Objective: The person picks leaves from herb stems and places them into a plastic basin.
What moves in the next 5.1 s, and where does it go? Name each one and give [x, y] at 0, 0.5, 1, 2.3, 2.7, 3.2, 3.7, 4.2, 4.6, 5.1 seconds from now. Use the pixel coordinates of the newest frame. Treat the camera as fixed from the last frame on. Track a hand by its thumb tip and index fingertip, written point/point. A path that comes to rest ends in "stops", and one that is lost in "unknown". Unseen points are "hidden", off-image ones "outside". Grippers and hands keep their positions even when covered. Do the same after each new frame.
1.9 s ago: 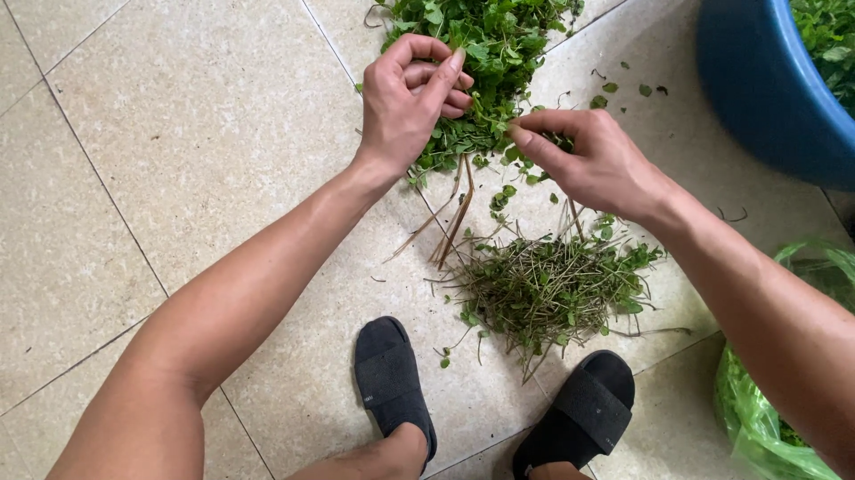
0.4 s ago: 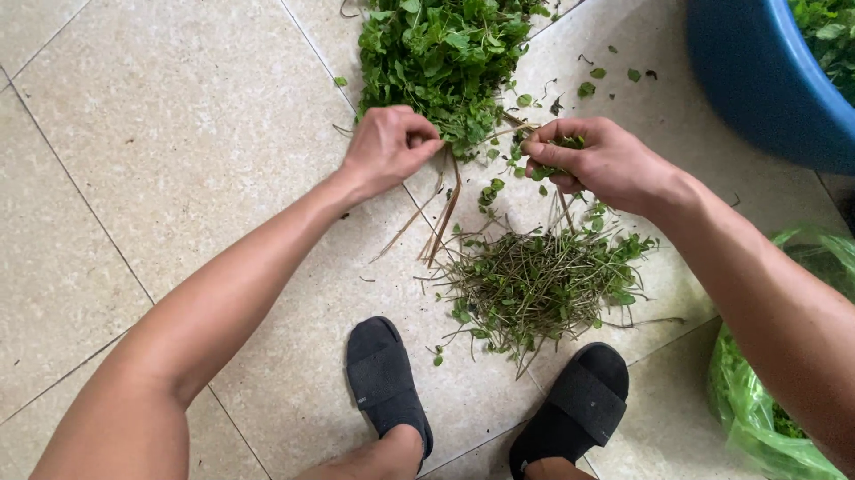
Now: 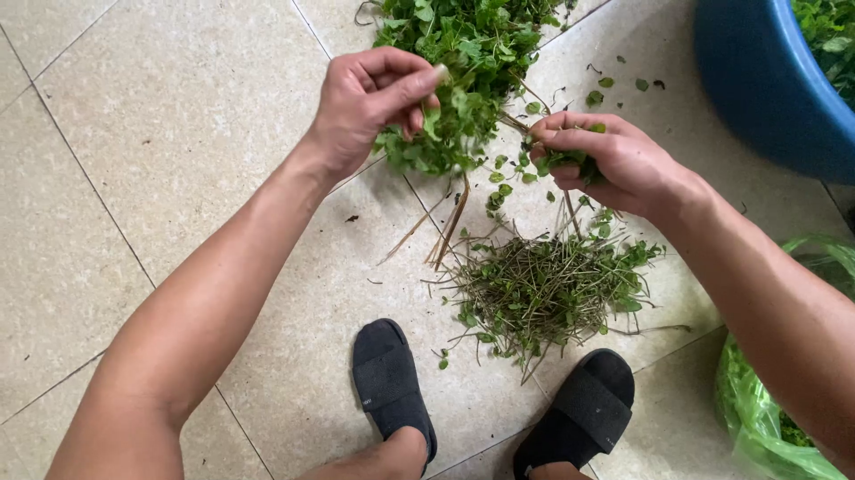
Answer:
handful of picked herb leaves: [572, 157] [575, 159] [572, 165] [528, 95] [563, 76] [576, 76] [549, 107] [562, 90] [559, 84] [554, 133]
long branching herb sprig: [444, 127] [443, 141] [468, 108] [468, 132] [452, 136] [436, 133] [448, 138] [434, 143] stops
left hand: [429, 79]/[430, 84] [405, 132]/[403, 119] [466, 65]/[464, 57] [465, 44]/[464, 38] [466, 64]/[448, 93] [451, 61]/[428, 98] [483, 86]/[466, 105] [463, 68]/[436, 107] [470, 76]/[444, 107] [449, 47]/[426, 93]
right hand: [547, 140]/[537, 143] [560, 143]/[560, 145] [543, 151]/[515, 138] [486, 101]/[485, 90] [508, 78]/[493, 76] [528, 62]/[522, 49] [496, 118]/[488, 120] [511, 86]/[504, 85] [514, 81]/[513, 90] [515, 93]/[502, 129]

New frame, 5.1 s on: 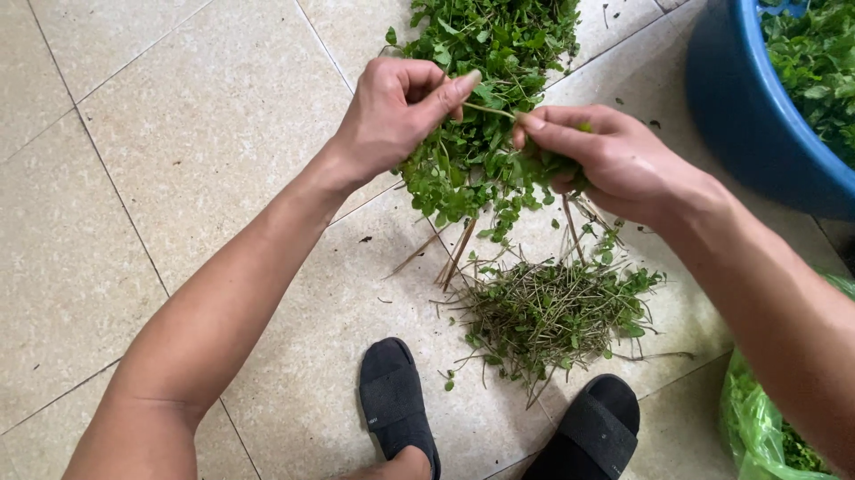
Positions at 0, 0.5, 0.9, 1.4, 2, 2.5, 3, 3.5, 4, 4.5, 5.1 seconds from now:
handful of picked herb leaves: [561, 160] [563, 123] [517, 148] [573, 120] [544, 111] [563, 161] [513, 121] [521, 139] [586, 90] [529, 131] [524, 151]
long branching herb sprig: [452, 163] [452, 175] [459, 188] [437, 173] [430, 188] [400, 182] [403, 188] [418, 188] [427, 182] [457, 167] [473, 171]
left hand: [468, 84]/[445, 123] [426, 43]/[430, 94] [428, 51]/[436, 105] [468, 91]/[459, 119] [469, 101]/[467, 123] [428, 70]/[422, 99] [452, 88]/[434, 122] [474, 87]/[454, 126] [450, 75]/[467, 90] [451, 72]/[454, 77] [469, 99]/[470, 98]
right hand: [527, 125]/[513, 155] [564, 75]/[550, 109] [471, 156]/[467, 158] [523, 123]/[517, 133] [485, 120]/[489, 90] [528, 125]/[544, 169] [477, 117]/[485, 104] [485, 139]/[485, 131] [566, 93]/[557, 111] [487, 138]/[480, 157] [490, 162]/[494, 169]

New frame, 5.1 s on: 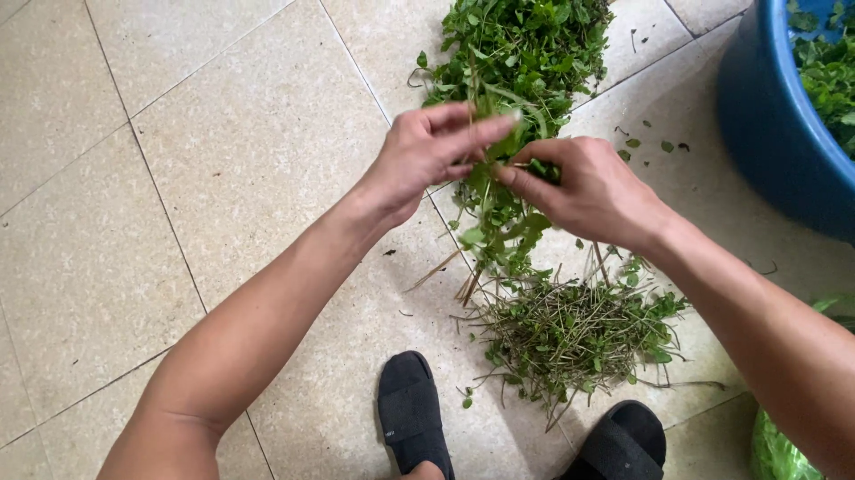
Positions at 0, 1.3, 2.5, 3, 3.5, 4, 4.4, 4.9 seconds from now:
handful of picked herb leaves: [542, 169] [570, 150] [554, 162] [559, 159] [570, 136] [548, 159] [553, 156] [564, 138]
long branching herb sprig: [492, 187] [493, 162] [470, 157] [477, 152] [472, 151] [465, 140] [475, 132] [481, 143]
left hand: [489, 119]/[490, 118] [478, 109]/[487, 115] [478, 146]/[464, 168] [500, 152]/[487, 170] [492, 135]/[484, 157] [484, 121]/[511, 123] [495, 156]/[494, 152] [499, 170]/[490, 174]
right hand: [509, 179]/[513, 186] [525, 174]/[521, 182] [518, 161]/[515, 148] [529, 164]/[524, 172] [543, 148]/[536, 157] [501, 162]/[497, 172] [525, 158]/[517, 167] [531, 140]/[526, 149]

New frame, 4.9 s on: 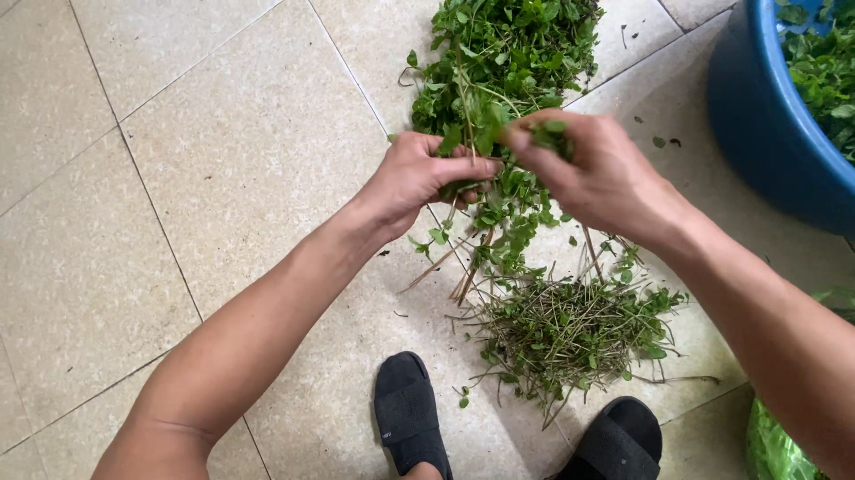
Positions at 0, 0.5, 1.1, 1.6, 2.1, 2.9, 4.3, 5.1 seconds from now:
handful of picked herb leaves: [552, 137] [618, 92] hidden hidden hidden hidden hidden hidden
left hand: [489, 170]/[481, 174] [480, 174]/[476, 168] [469, 123]/[472, 139] [472, 126]/[483, 124] [477, 135]/[464, 159] [461, 120]/[466, 141] [474, 142]/[476, 139] [470, 147]/[472, 124]
right hand: [519, 140]/[515, 149] [586, 101]/[581, 126] [628, 98]/[613, 110] [508, 172]/[504, 183] [528, 157]/[513, 138] [519, 157]/[494, 169] [522, 131]/[519, 141] [498, 166]/[499, 185]

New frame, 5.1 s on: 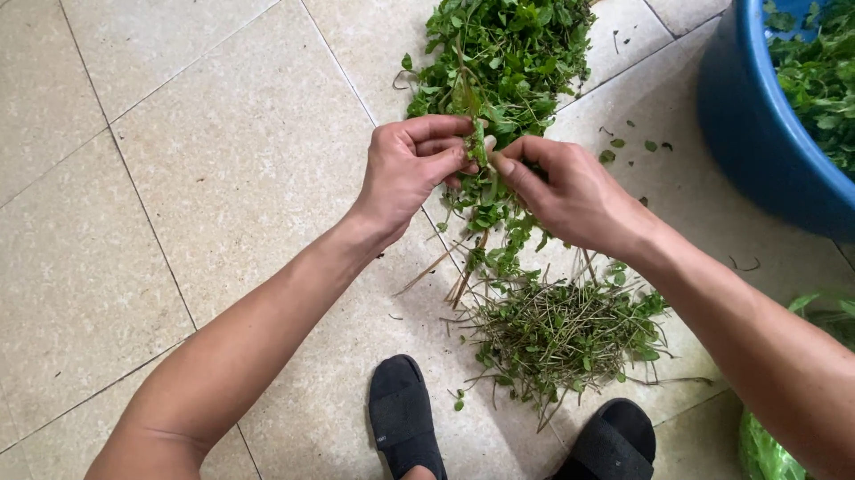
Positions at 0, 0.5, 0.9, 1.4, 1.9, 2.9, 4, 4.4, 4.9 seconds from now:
long branching herb sprig: [478, 144] [463, 147] [478, 136] [458, 109] [449, 145] hidden hidden hidden hidden
straight leafy herb stem: hidden hidden hidden hidden hidden [509, 163] outside outside [799, 29]
small handful of picked herb leaves: hidden hidden hidden [535, 210] [539, 190] [563, 202] outside hidden hidden
left hand: [471, 146]/[474, 123] [472, 132]/[459, 127] [473, 126]/[464, 124] [466, 111]/[459, 106] [466, 153]/[462, 152] [508, 183]/[514, 166] [825, 48]/[806, 59] outside/[854, 51] outside
right hand: [500, 166]/[500, 185] [490, 169]/[478, 162] [512, 149]/[506, 163] [509, 149]/[490, 171] [518, 191]/[516, 216] [524, 197]/[518, 191] outside outside [815, 39]/[771, 51]

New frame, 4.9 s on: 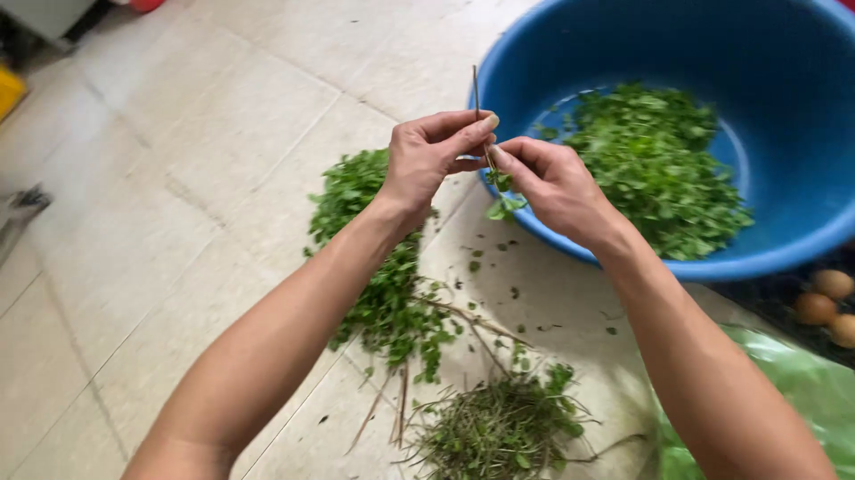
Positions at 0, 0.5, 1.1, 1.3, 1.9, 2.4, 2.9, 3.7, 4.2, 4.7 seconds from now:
straight leafy herb stem: [488, 153] [361, 203] [352, 226] [336, 229] [335, 232] [363, 243] hidden hidden hidden hidden
small leafy herb sprig: hidden hidden hidden hidden hidden hidden [443, 303] [394, 296] [386, 286] [384, 274]
small handful of picked herb leaves: hidden hidden hidden hidden [391, 278] [430, 252] [448, 277] [423, 269] [418, 284] [411, 276]
left hand: [485, 122]/[490, 117] [351, 196]/[358, 182] [330, 218]/[337, 207] [322, 215]/[325, 209] [319, 224]/[327, 216] [365, 244]/[372, 253] [429, 335]/[429, 327] [398, 291]/[400, 284] [374, 273]/[383, 270] [376, 265]/[386, 254]
right hand: [495, 159]/[486, 166] [385, 209]/[373, 224] [383, 234]/[388, 245] [392, 221]/[392, 235] [366, 235]/[349, 254] [416, 227]/[418, 241] [437, 284]/[443, 283] [393, 282]/[404, 285] [398, 274]/[396, 284] [390, 262]/[384, 272]

